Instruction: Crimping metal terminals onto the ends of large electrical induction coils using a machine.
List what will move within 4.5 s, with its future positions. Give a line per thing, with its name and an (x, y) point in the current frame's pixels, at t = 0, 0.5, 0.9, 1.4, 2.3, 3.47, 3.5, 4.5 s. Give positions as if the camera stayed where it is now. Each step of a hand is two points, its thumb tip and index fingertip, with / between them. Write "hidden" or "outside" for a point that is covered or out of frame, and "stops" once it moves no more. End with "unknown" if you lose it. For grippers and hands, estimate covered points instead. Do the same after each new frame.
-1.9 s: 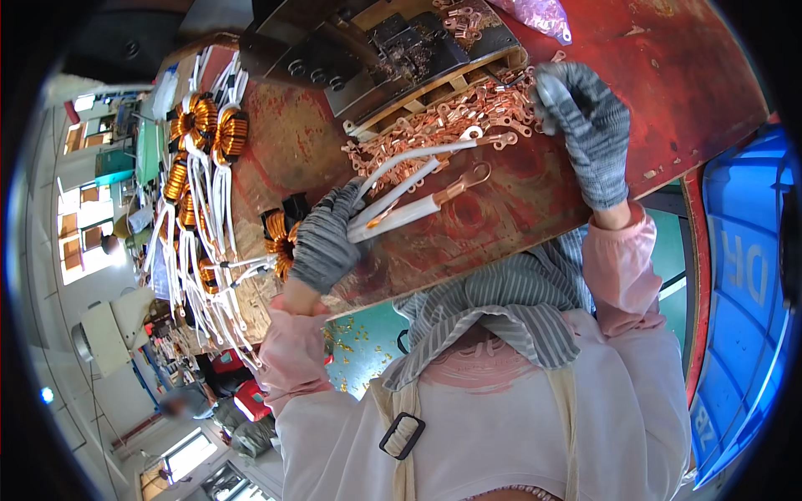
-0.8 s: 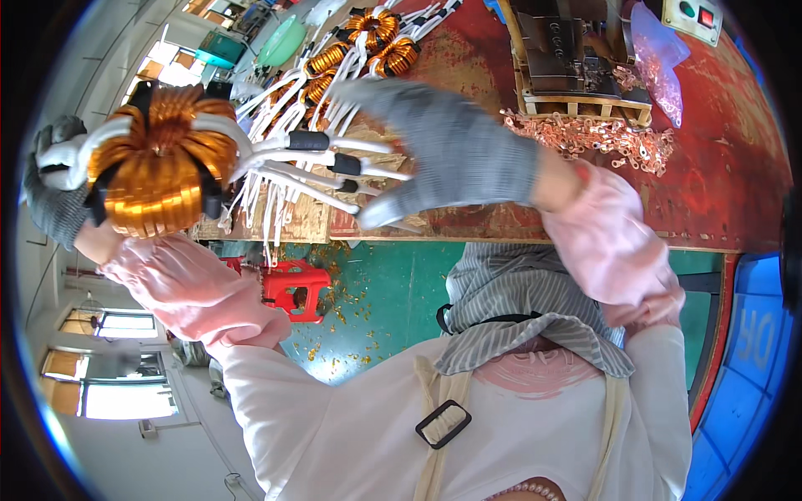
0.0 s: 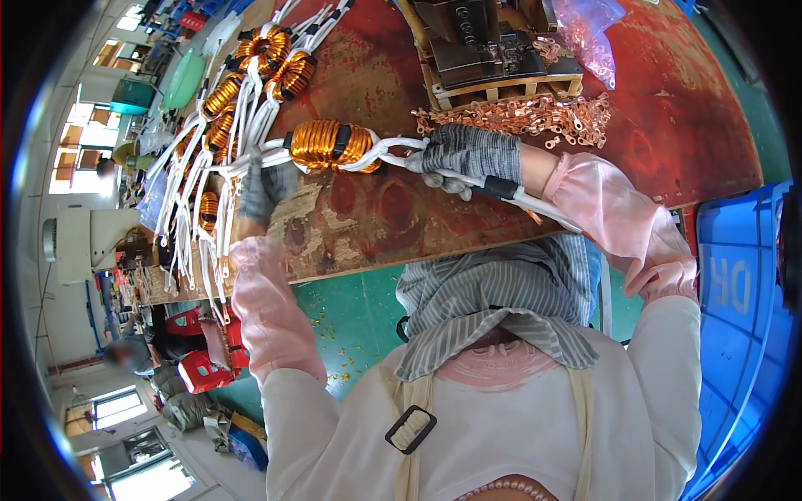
copper toroidal coil with white leads: (332, 145) (314, 144) (320, 134) (341, 131) (353, 125) (370, 126) (367, 125) (331, 102)
copper ring terminal: hidden hidden hidden hidden hidden (495, 112) (495, 111) (487, 74)
left hand: (260, 153)/(278, 162) (417, 151)/(416, 121) (427, 165)/(425, 136) (462, 123)/(473, 108) (482, 121)/(490, 97) (384, 142)/(389, 97) (358, 150)/(360, 99) (421, 101)/(413, 89)
right hand: (401, 167)/(414, 180) (446, 123)/(448, 153) (456, 115)/(471, 137) (530, 89)/(524, 104) (517, 153)/(503, 145) (512, 115)/(500, 108) (513, 114)/(502, 107) (501, 72)/(495, 65)

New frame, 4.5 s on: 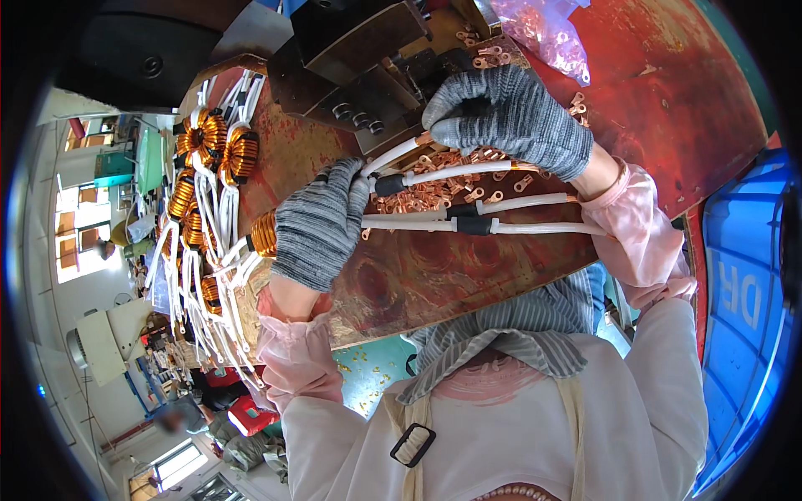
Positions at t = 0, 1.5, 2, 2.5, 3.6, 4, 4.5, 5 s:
copper toroidal coil with white leads: (267, 233) (264, 217) (260, 218) (261, 229) (279, 259) (282, 260) (272, 263) (258, 260)
copper ring terminal: (426, 138) (418, 94) (413, 95) (406, 115) hidden hidden hidden hidden
copper ring terminal: hidden hidden hidden hidden (492, 176) (502, 179) (480, 184) (429, 133)
left hand: (364, 181)/(353, 163) (338, 163)/(338, 146) (336, 164)/(342, 142) (336, 178)/(338, 152) (460, 197)/(480, 174) (463, 201)/(472, 169) (406, 209)/(412, 169) (359, 190)/(369, 159)
right hand: (443, 132)/(434, 119) (432, 85)/(425, 76) (435, 66)/(441, 54) (477, 181)/(477, 165) (504, 199)/(496, 180) (515, 192)/(503, 169) (508, 186)/(492, 171) (447, 130)/(440, 117)

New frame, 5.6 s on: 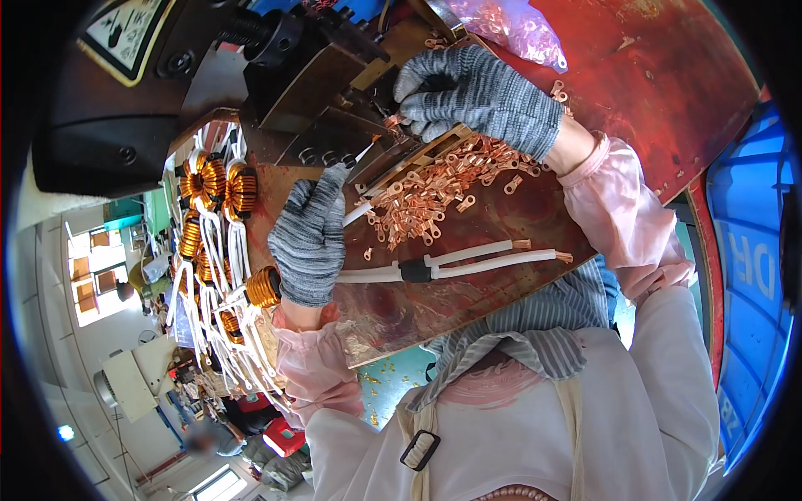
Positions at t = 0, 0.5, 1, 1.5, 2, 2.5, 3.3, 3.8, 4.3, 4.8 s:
copper toroidal coil with white leads: (263, 287) (259, 287) (259, 289) (290, 282) (297, 331) (279, 332) (301, 299) (305, 315) (307, 315) (310, 321)
copper ring terminal: (392, 121) (388, 116) (394, 115) (444, 137) (442, 187) (427, 168) hidden hidden hidden hidden
left hand: (333, 195)/(339, 168) (330, 201)/(327, 173) (333, 195)/(334, 171) (306, 300)/(289, 242) (289, 337)/(280, 305) (364, 287)/(364, 263) (369, 264)/(350, 235) (392, 308)/(396, 279) (434, 230)/(431, 201) (463, 208)/(463, 181)
right hand: (409, 109)/(401, 102) (403, 102)/(397, 97) (424, 92)/(425, 74) (503, 276)/(497, 267) (488, 254)/(494, 263) (497, 250)/(498, 252) (493, 257)/(490, 256) (460, 211)/(460, 188) (550, 148)/(539, 148) (476, 201)/(467, 195)

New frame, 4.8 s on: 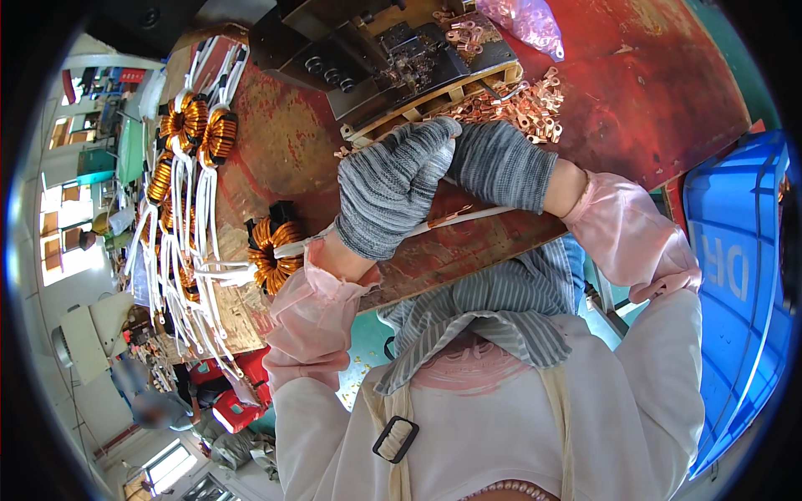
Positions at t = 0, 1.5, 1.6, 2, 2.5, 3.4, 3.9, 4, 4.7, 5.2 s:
copper toroidal coil with white leads: (274, 253) (272, 233) (269, 235) (262, 236) (259, 224) (270, 220) (268, 224) (267, 225) (285, 254) (289, 248)
copper ring terminal: hidden (472, 164) (456, 147) (406, 110) (393, 77) (385, 64) (387, 69) (387, 70) (498, 274) (507, 218)
left hand: (448, 155)/(451, 129) (411, 210)/(417, 180) (382, 181)/(392, 159) (347, 157)/(350, 130) (329, 134)/(326, 109) (323, 135)/(319, 115) (326, 135)/(322, 115) (324, 136)/(322, 117) (435, 231)/(431, 203) (437, 184)/(440, 155)
right hand: (457, 163)/(448, 157) (486, 157)/(473, 150) (474, 147)/(458, 136) (426, 107)/(414, 99) (412, 66)/(401, 62) (397, 54)/(388, 48) (436, 50)/(434, 42) (449, 88)/(448, 71) (542, 222)/(529, 202) (527, 158)/(513, 139)

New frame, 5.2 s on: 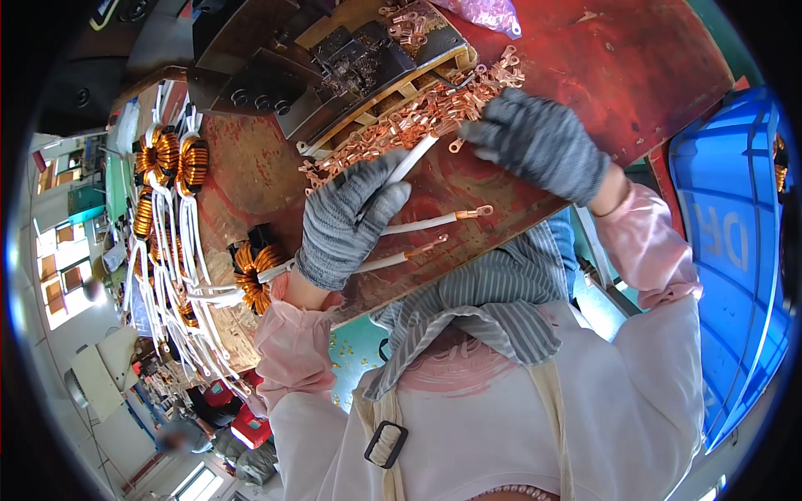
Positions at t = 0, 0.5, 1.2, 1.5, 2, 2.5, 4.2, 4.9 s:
copper toroidal coil with white leads: (259, 273) (260, 277) (268, 285) (267, 286) (254, 275) (238, 269) (229, 254) (222, 259)
copper ring terminal: (476, 213) (472, 198) (474, 208) (475, 207) (477, 209) (460, 187) (383, 171) (406, 181)
copper ring terminal: hidden hidden (461, 125) (461, 128) (460, 134) (411, 113) (331, 83) (355, 134)
left hand: (398, 187)/(398, 157) (431, 139)/(428, 120) (438, 144)/(430, 124) (438, 146)/(437, 121) (419, 159)/(413, 121) (297, 251)/(291, 246) (288, 166)/(289, 136) (313, 188)/(327, 155)
right hand: (493, 145)/(477, 128) (479, 153)/(470, 147) (487, 121)/(471, 105) (488, 123)/(470, 107) (486, 130)/(472, 117) (432, 97)/(418, 85) (346, 66)/(335, 62) (374, 125)/(358, 122)

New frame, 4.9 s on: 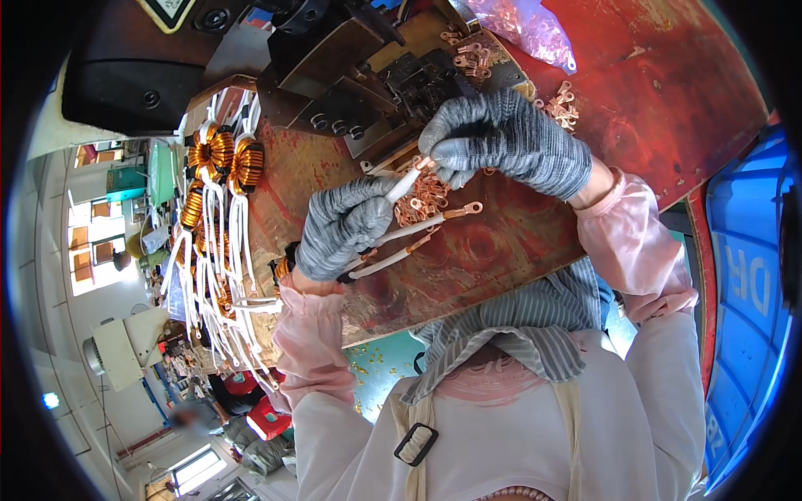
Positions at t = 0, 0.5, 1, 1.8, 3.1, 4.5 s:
copper toroidal coil with white leads: (284, 266) (282, 265) (295, 263) (331, 285) (324, 290) (316, 276)
copper ring terminal: (466, 209) (460, 193) (447, 194) hidden (457, 211) hidden
copper ring terminal: (425, 163) (405, 121) (401, 104) (397, 99) (423, 121) hidden
left hand: (379, 208)/(392, 176) (358, 172)/(368, 182) (347, 161)/(352, 175) (339, 157)/(352, 172) (362, 175)/(367, 194) (323, 327)/(289, 326)
right hand: (445, 157)/(428, 151) (426, 120)/(413, 106) (418, 91)/(413, 82) (409, 87)/(407, 81) (460, 70)/(458, 77) (371, 287)/(380, 272)

